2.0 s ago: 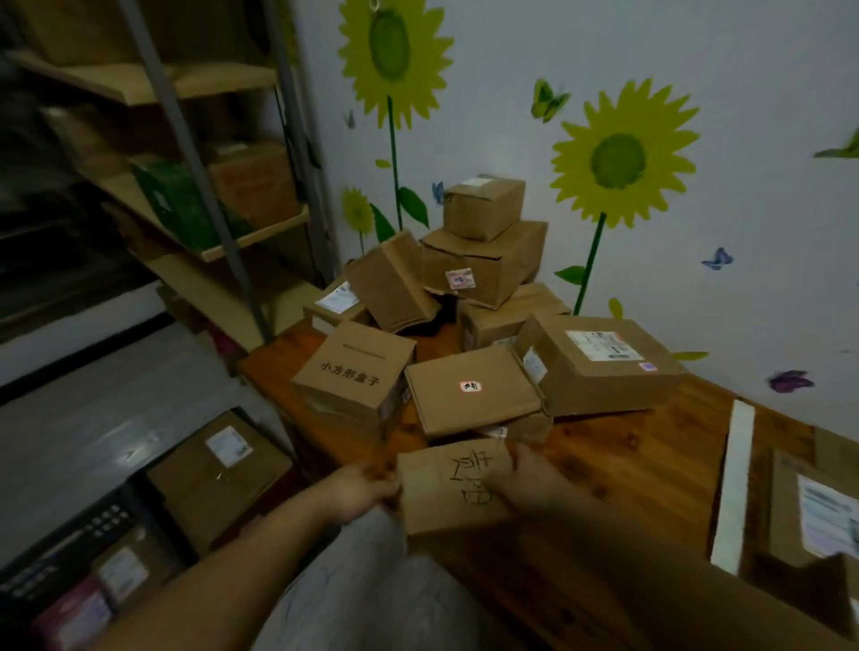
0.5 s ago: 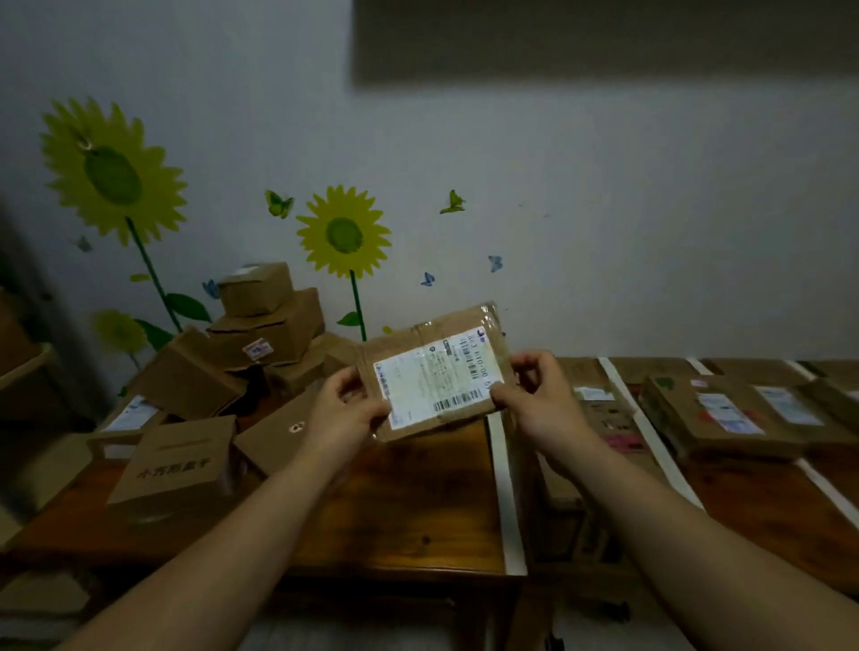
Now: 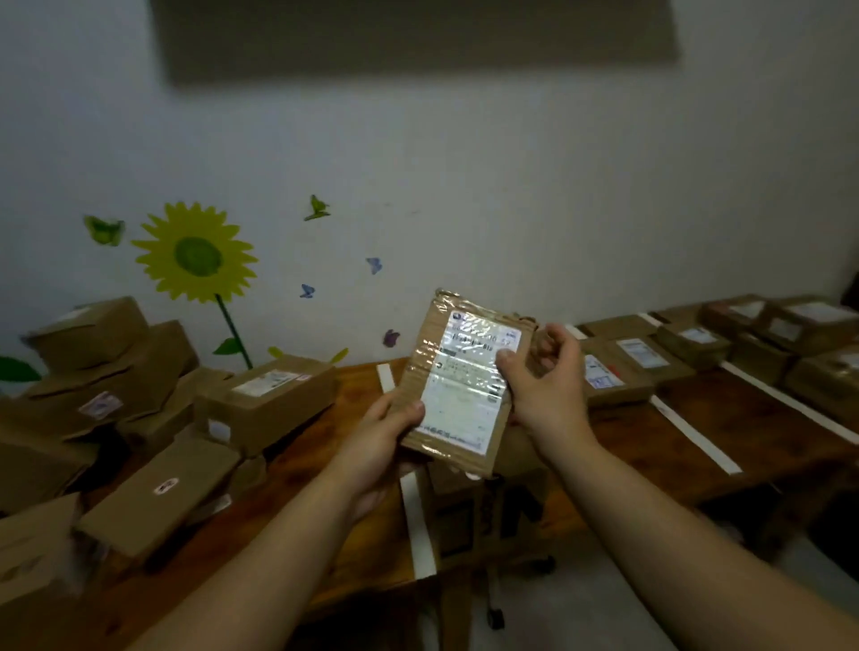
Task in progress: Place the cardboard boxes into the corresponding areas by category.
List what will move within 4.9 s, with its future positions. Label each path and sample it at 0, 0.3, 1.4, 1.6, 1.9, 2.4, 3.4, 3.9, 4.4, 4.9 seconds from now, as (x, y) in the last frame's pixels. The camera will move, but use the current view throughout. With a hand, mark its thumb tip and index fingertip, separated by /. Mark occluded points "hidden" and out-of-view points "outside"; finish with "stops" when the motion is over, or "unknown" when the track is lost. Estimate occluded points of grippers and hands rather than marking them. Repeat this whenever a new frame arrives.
small taped cardboard box with large shipping label: (464, 384) (524, 376) (710, 427) (729, 411) (743, 400) (752, 405) (745, 376) stops
left hand: (420, 405)/(426, 389) (493, 403)/(494, 391) (742, 421)/(715, 397) (750, 408)/(723, 385) (762, 395)/(737, 376) (793, 402)/(751, 378) (741, 370)/(699, 343) (565, 426)/(507, 392) (303, 510)/(233, 497) (153, 511)/(104, 501)
right hand: (501, 352)/(536, 316) (530, 406)/(557, 346) (764, 425)/(764, 388) (778, 407)/(777, 376) (785, 391)/(777, 369) (796, 399)/(779, 377) (746, 362)/(725, 343) (599, 401)/(573, 373) (380, 417)/(366, 391) (241, 464)/(239, 457)

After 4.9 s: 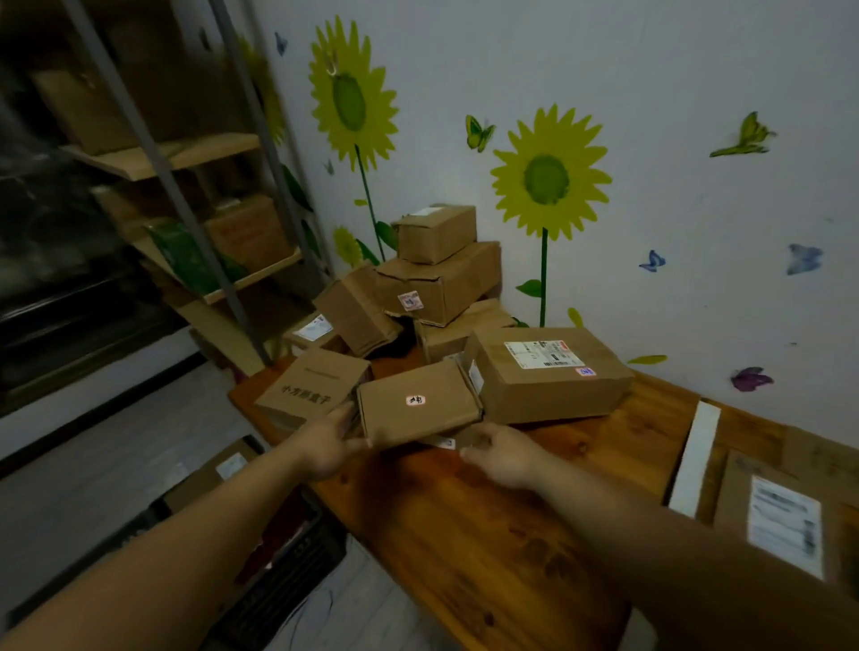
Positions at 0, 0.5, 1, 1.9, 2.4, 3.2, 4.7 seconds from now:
flat cardboard mailer box with small red-edged sticker: (417, 403) (417, 404) (420, 380) (423, 340) (454, 410) hidden hidden
left hand: (373, 440)/(356, 400) (410, 393)/(409, 372) (400, 346)/(405, 355) (358, 334)/(377, 301) (367, 415)/(395, 364) unknown
right hand: (459, 449)/(466, 432) (416, 410)/(442, 408) (445, 380)/(463, 368) (436, 364)/(466, 338) (446, 488)/(490, 454) unknown

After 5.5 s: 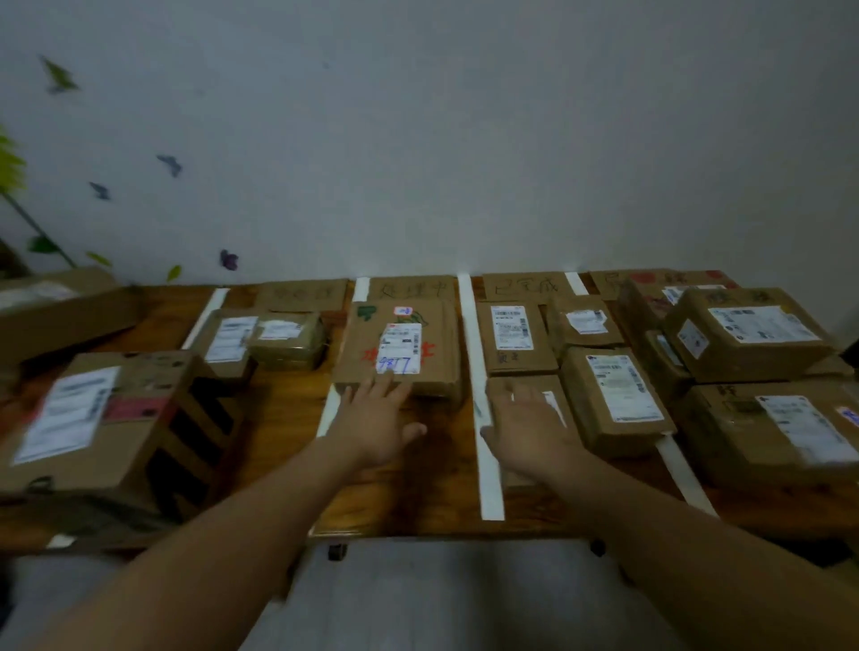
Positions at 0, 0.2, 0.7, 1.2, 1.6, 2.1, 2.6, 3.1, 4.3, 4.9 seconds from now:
long cardboard box with red-marked label and sticker: (60, 311) (60, 311) (60, 311) (60, 311) (68, 316) (94, 330) (83, 234) (74, 181) (378, 455) (407, 379)
left hand: (426, 418)/(410, 367) (280, 397)/(266, 335) outside outside outside outside outside outside (145, 502)/(204, 429) (244, 338)/(255, 300)
right hand: (478, 425)/(484, 386) (353, 397)/(369, 356) outside outside outside/(5, 303) outside outside outside (203, 540)/(308, 505) (396, 391)/(458, 374)

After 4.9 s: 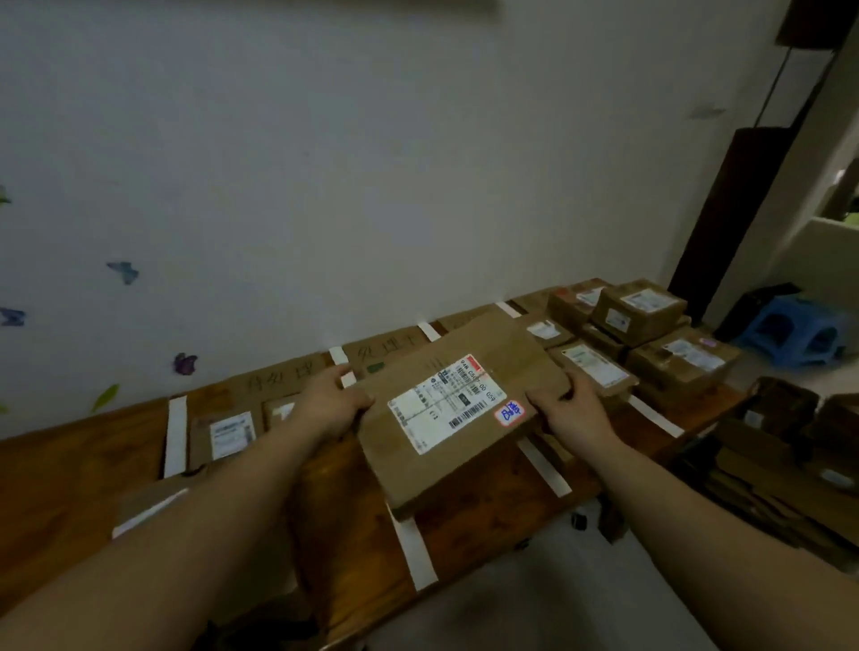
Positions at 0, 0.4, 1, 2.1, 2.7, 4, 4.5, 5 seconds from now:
long cardboard box with red-marked label and sticker: (459, 407) (478, 452) (478, 476) hidden hidden hidden (466, 469) (466, 469)
left hand: (372, 394)/(353, 363) (438, 461)/(393, 427) (473, 524)/(420, 468) outside outside outside outside outside
right hand: (529, 387)/(555, 365) (541, 444)/(557, 410) (539, 476)/(545, 439) outside outside outside outside outside

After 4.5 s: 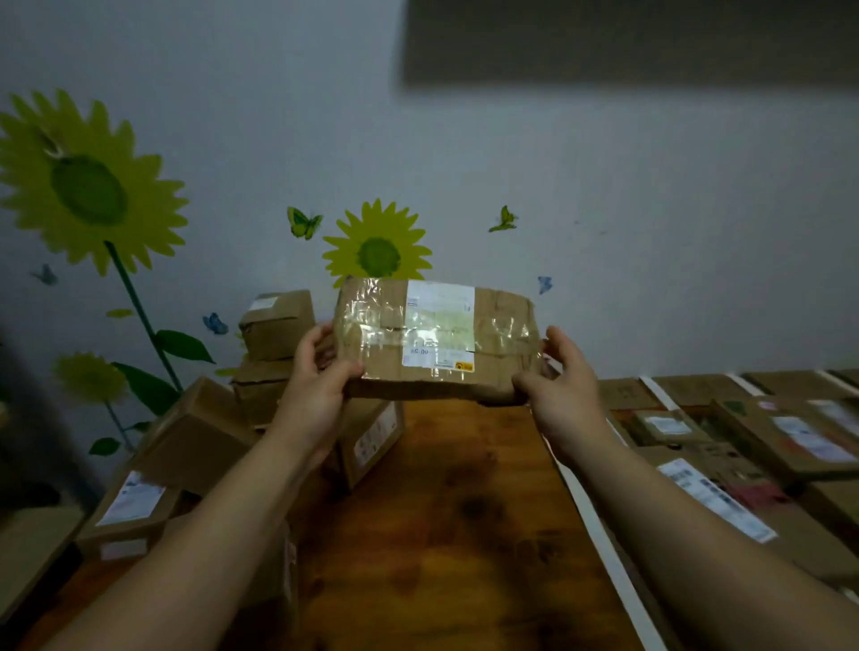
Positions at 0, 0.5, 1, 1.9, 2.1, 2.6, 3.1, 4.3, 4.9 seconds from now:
worn cardboard box wrapped in yellowish tape: (438, 338) (822, 302) outside outside outside outside outside hidden hidden
left hand: (359, 364)/(337, 319) (684, 346)/(671, 281) outside outside outside outside outside (843, 454)/(757, 411) (476, 457)/(399, 423)
right hand: (517, 375)/(541, 326) outside outside outside outside outside outside outside/(810, 374) (545, 392)/(513, 353)

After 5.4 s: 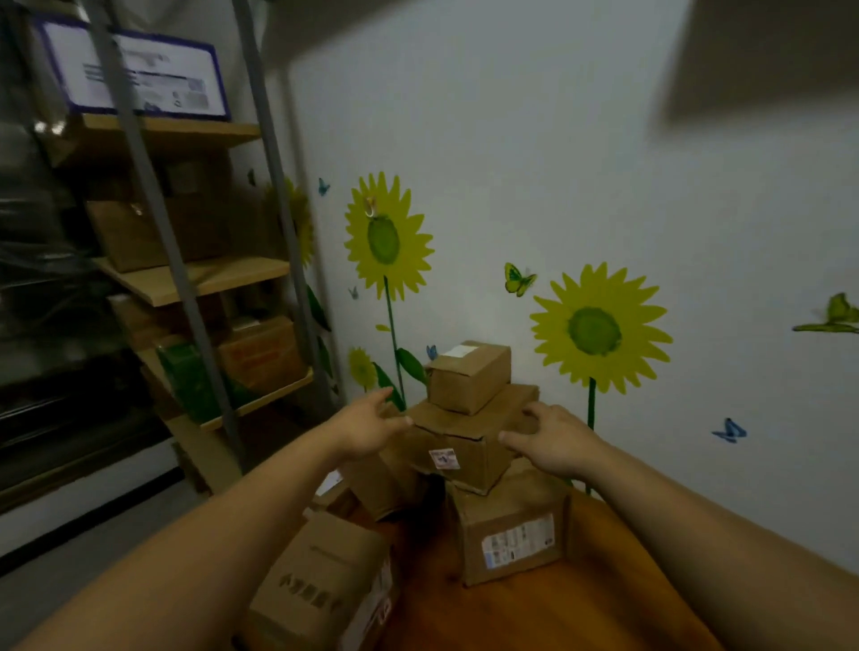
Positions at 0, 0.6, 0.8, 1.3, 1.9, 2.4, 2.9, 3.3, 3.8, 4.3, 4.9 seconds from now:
small narrow cardboard box with handwriting beside label: (468, 376) (461, 369) (467, 367) (526, 398) (615, 477) (700, 555) hidden hidden hidden hidden hidden
left hand: (414, 415)/(391, 381) (439, 354)/(442, 364) (444, 359)/(448, 360) (478, 408)/(488, 372) (526, 433)/(533, 402) (551, 509)/(570, 445) outside unknown
right hand: (491, 431)/(522, 404) (456, 363)/(475, 365) (458, 371)/(472, 369) (521, 379)/(594, 356) (742, 484)/(729, 507) outside unknown

